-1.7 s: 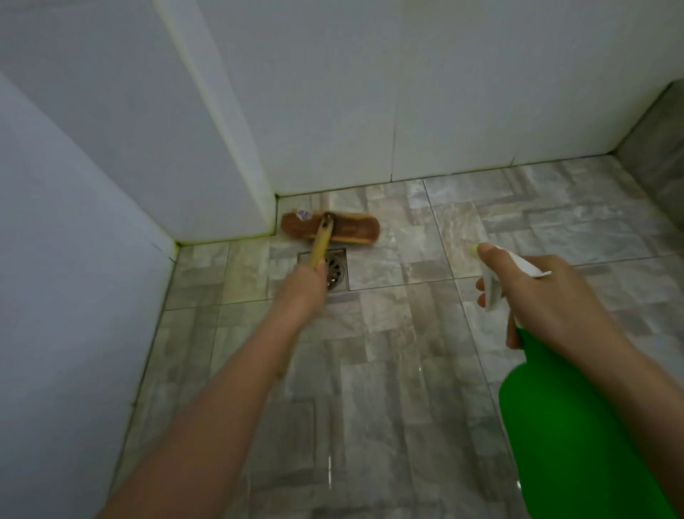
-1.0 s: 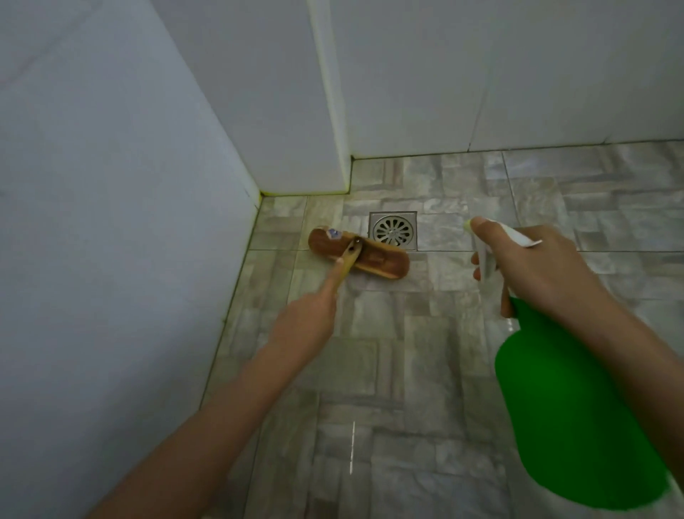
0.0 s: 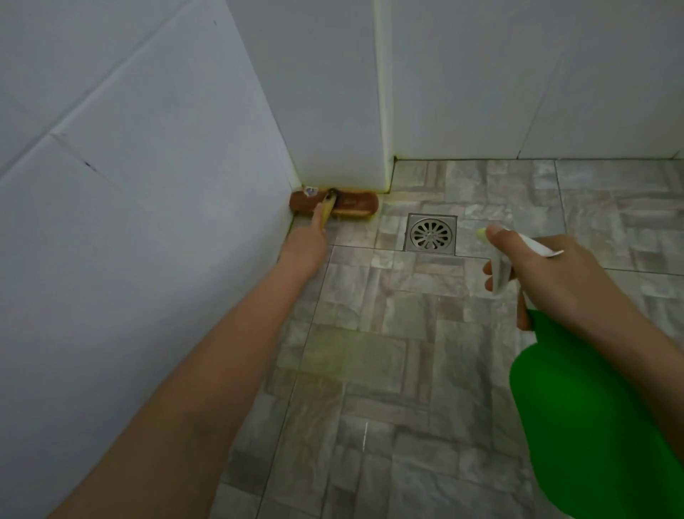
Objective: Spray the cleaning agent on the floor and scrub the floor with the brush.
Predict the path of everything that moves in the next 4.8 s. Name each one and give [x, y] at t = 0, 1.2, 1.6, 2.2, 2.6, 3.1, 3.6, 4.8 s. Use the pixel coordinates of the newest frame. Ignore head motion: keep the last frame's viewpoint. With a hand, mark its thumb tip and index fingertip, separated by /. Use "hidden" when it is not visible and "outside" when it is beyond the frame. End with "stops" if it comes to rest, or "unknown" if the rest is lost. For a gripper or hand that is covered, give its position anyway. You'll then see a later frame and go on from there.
wooden scrub brush with yellow bristles: [331, 203] [272, 401] [273, 395] [350, 335] [405, 264] [445, 256] [449, 226] outside
green spray bottle with white trigger: [582, 407] [551, 502] [570, 488] [613, 480] [637, 475] outside outside hidden
left hand: [321, 234]/[321, 204] [242, 462]/[240, 409] [233, 462]/[235, 410] [325, 388]/[330, 341] [389, 309]/[393, 267] [433, 308]/[436, 262] [436, 267]/[430, 233] outside
right hand: [488, 222]/[483, 279] [399, 308]/[414, 353] [434, 291]/[442, 346] [490, 275]/[491, 331] [525, 268]/[518, 326] [617, 259]/[587, 317] [645, 246]/[618, 303] unknown

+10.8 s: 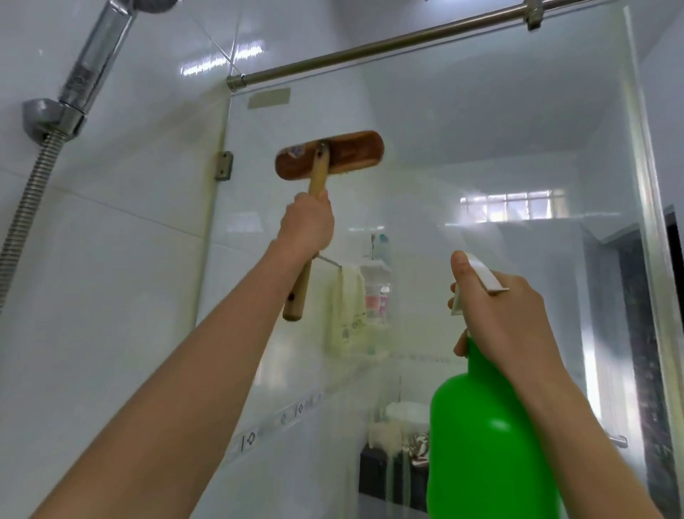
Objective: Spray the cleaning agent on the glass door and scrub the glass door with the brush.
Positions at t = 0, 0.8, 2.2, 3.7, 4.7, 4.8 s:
wooden scrub brush with yellow bristles: [325, 158] [410, 255] [493, 334] [279, 331] [303, 285] [306, 272]
green spray bottle with white trigger: [492, 433] [564, 475] outside outside outside outside
left hand: [323, 187]/[310, 207] [401, 300]/[384, 311] [476, 390]/[450, 391] [277, 377]/[271, 400] [296, 328]/[290, 346] [301, 319]/[295, 336]
right hand: [456, 252]/[457, 300] [516, 279]/[507, 329] [611, 340]/[601, 402] [419, 365]/[427, 412] [376, 493]/outside [361, 485]/outside

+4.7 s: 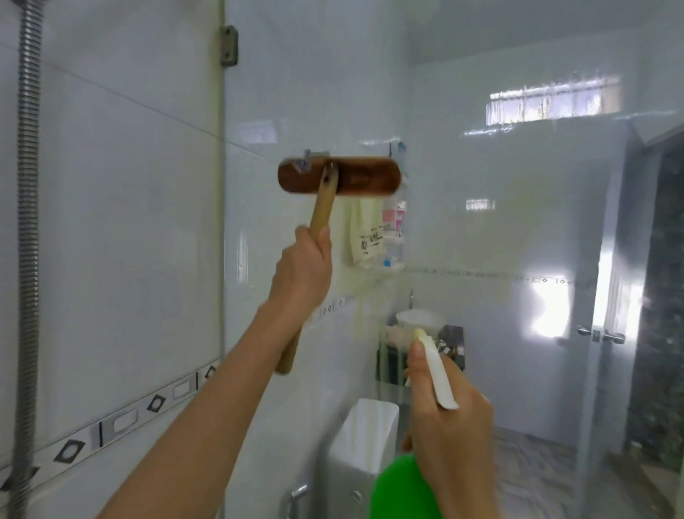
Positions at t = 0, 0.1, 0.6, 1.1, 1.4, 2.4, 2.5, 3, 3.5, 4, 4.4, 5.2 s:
wooden scrub brush with yellow bristles: [332, 179] [335, 164] [322, 202] [321, 335] [323, 325] [352, 195] [393, 270] [382, 395] [468, 370] [536, 351] [537, 363] [333, 303]
green spray bottle with white trigger: [411, 487] [395, 484] [458, 494] [422, 380] [435, 397] [525, 434] [543, 440] [603, 506] outside outside outside outside
left hand: [328, 223]/[322, 242] [333, 214]/[325, 233] [319, 251]/[312, 268] [304, 389]/[295, 398] [314, 382]/[307, 389] [345, 252]/[335, 267] [377, 319]/[366, 333] [377, 454]/[367, 459] [464, 443]/[443, 437] [534, 431]/[491, 399] [546, 454]/[503, 433] [342, 360]/[338, 373]
right hand: [421, 353]/[400, 380] [407, 347]/[386, 383] [454, 318]/[441, 369] [374, 205]/[382, 260] [383, 231]/[390, 282] [506, 234]/[493, 286] [519, 240]/[502, 292] [555, 276]/[535, 331] [592, 309]/[568, 359] outside outside/[681, 415] [499, 345]/[495, 399]

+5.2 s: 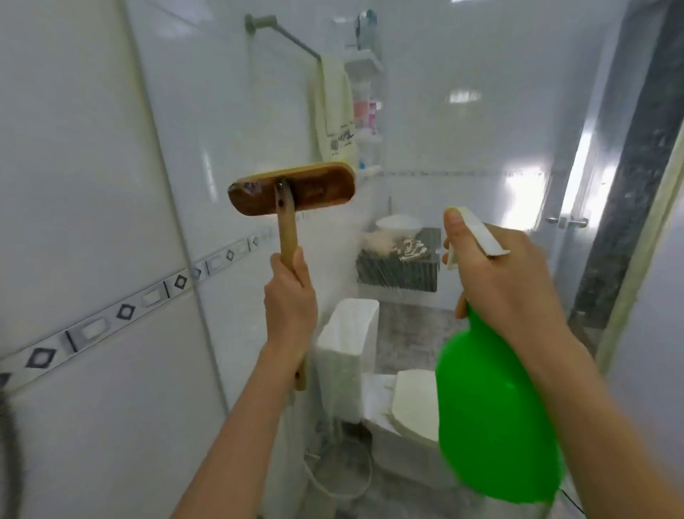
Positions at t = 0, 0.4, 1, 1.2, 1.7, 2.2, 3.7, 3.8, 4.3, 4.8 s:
wooden scrub brush with yellow bristles: [287, 193] [233, 189] [268, 340] [305, 339] [390, 322] [422, 352] [573, 309] [581, 238] [521, 388] [606, 184]
green spray bottle with white trigger: [495, 391] [419, 385] [436, 430] [465, 452] [491, 483] [522, 499] outside outside outside outside
left hand: [302, 250]/[302, 265] [244, 238]/[250, 256] [269, 388]/[271, 406] [307, 391]/[311, 403] [386, 380]/[377, 384] [418, 411]/[409, 411] [581, 376]/[558, 388] [586, 312]/[562, 323] [536, 460]/[510, 456] [604, 264]/[585, 279]
right hand: [453, 208]/[449, 264] [373, 225]/[385, 275] [402, 288]/[406, 327] [447, 301]/[445, 345] [496, 300]/[481, 346] [518, 317]/[507, 369] outside outside [682, 306]/[680, 361] outside

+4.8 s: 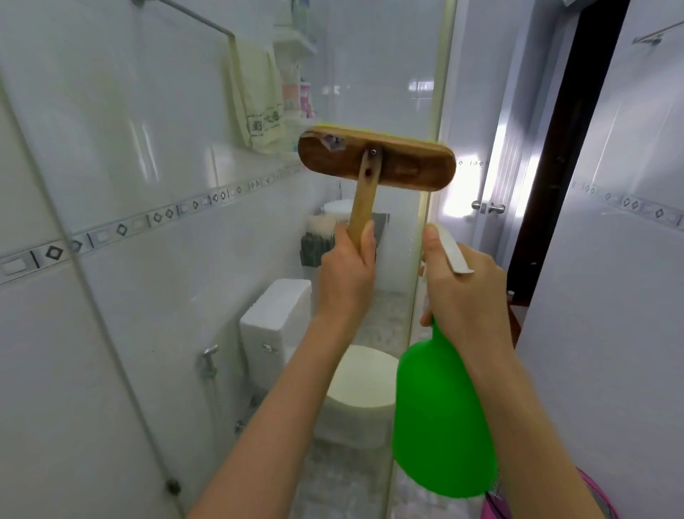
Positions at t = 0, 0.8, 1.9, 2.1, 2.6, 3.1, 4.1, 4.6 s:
wooden scrub brush with yellow bristles: [373, 163] [349, 308] [114, 194] [146, 312] [114, 294] [156, 301] [223, 320] [204, 331]
green spray bottle with white trigger: [444, 393] [415, 403] [203, 349] [179, 351] [149, 342] [166, 346] [235, 374] [272, 396]
left hand: [372, 229]/[369, 243] [339, 354]/[328, 358] [115, 241]/[122, 259] [132, 354]/[133, 369] [104, 334]/[109, 350] [138, 343]/[152, 350] [200, 368]/[213, 372] [204, 373]/[211, 374]
right hand: [430, 230]/[419, 271] [397, 248]/[391, 290] [198, 236]/[208, 272] [174, 238]/[185, 275] [139, 225]/[157, 262] [161, 228]/[177, 267] [239, 257]/[246, 292] [224, 300]/[244, 313]

